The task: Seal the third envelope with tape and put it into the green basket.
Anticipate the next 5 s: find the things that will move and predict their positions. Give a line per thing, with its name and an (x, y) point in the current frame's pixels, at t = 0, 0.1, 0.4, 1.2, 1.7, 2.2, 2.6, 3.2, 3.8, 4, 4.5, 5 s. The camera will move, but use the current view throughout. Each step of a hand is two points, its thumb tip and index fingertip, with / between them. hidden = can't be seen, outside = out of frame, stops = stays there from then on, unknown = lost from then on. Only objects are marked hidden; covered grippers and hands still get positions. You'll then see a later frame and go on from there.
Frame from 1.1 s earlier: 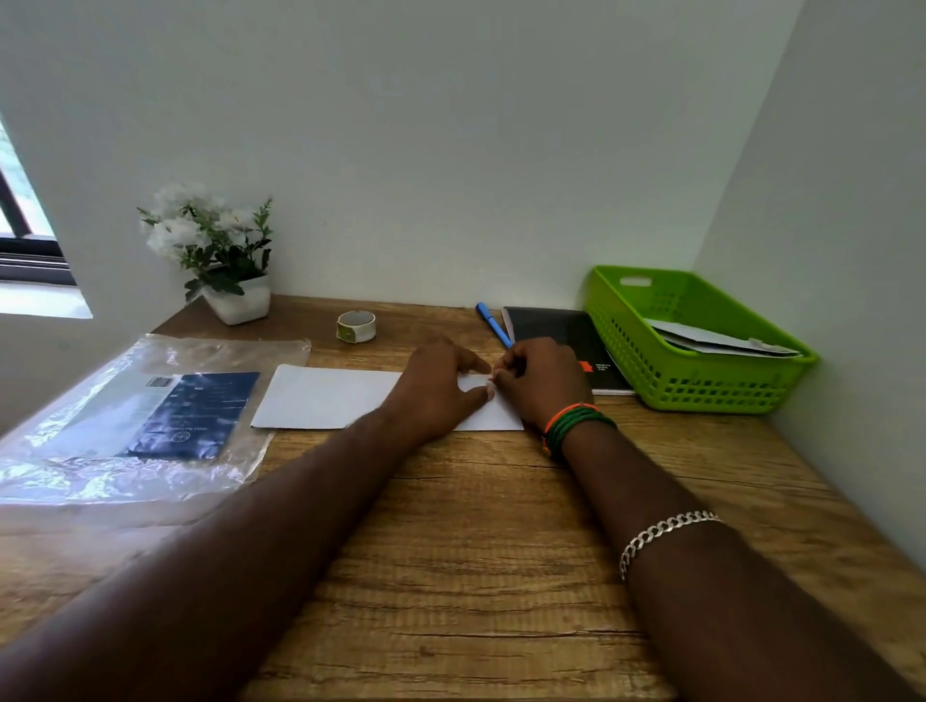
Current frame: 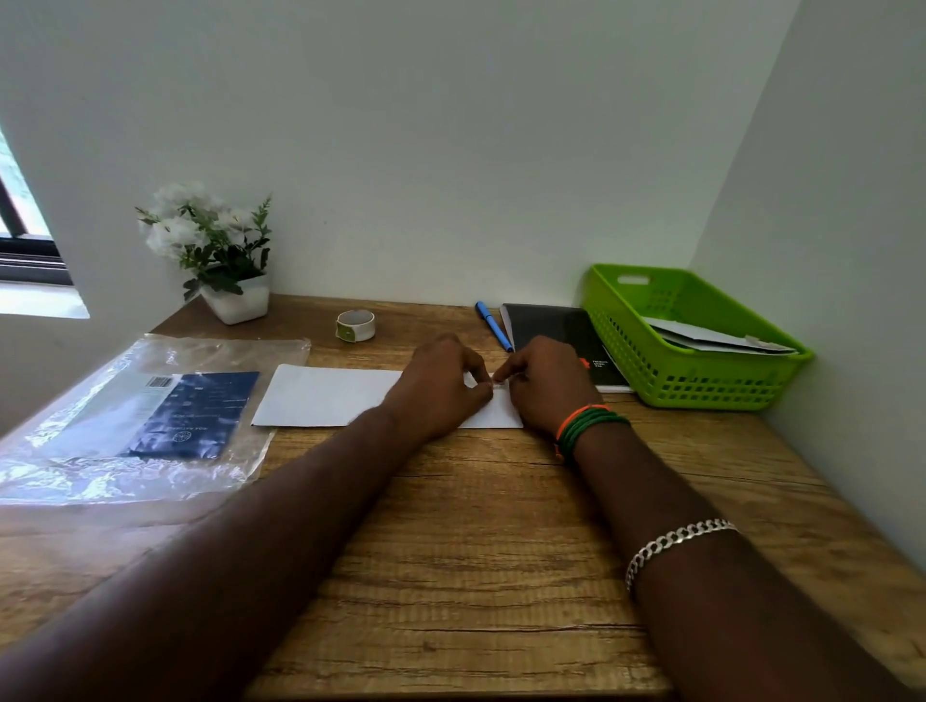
white envelope: (388, 397) (387, 397) (384, 400) (384, 400) (384, 399) (386, 399) (382, 399) (385, 400) (387, 397) (381, 396) (474, 380) (660, 348)
left hand: (494, 382)/(489, 378) (492, 382)/(489, 376) (488, 388)/(486, 377) (492, 390)/(485, 379) (490, 393)/(478, 373) (486, 389)/(477, 374) (482, 387)/(480, 366) (477, 389)/(486, 361) (486, 388)/(469, 359) (470, 363)/(471, 349) (346, 312)/(307, 300) (527, 260)/(513, 267)
right hand: (518, 375)/(495, 372) (517, 374)/(498, 373) (502, 373)/(485, 369) (506, 371)/(492, 376) (509, 378)/(489, 369) (491, 386)/(489, 377) (499, 395)/(482, 381) (500, 391)/(488, 372) (535, 366)/(530, 363) (508, 364)/(519, 349) (614, 366)/(615, 365) (851, 369)/(852, 370)

